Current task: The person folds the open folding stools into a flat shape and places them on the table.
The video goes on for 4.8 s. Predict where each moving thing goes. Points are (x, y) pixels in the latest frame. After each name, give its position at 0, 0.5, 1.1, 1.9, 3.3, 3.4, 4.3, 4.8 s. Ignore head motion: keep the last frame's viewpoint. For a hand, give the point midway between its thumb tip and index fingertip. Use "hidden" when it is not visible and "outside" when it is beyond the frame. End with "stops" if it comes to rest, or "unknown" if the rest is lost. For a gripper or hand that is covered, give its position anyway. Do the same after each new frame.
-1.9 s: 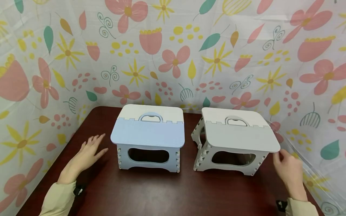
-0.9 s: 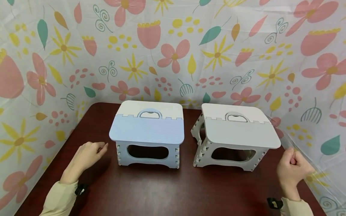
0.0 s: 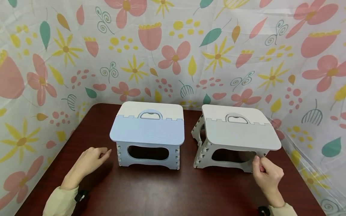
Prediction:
left hand: (112, 156) (113, 157) (115, 158) (117, 160) (120, 162) (121, 161) (128, 151) (131, 150)
right hand: (268, 165) (252, 167) (239, 168) (227, 171) (201, 172) (199, 172) (187, 166) (185, 164)

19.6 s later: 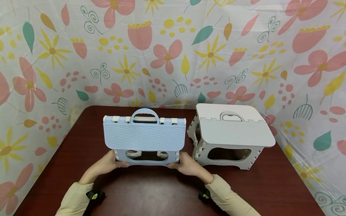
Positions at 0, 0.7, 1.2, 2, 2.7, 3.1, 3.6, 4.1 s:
left hand: (135, 154) (135, 154) (135, 154) (135, 155) (135, 160) (131, 161) stops

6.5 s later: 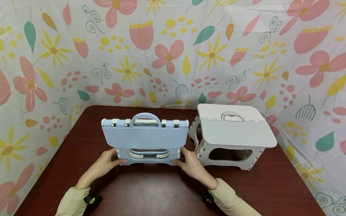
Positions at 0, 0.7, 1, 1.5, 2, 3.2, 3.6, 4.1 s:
right hand: (179, 155) (178, 153) (178, 153) (178, 152) (179, 153) (179, 159) (180, 160) (180, 163)

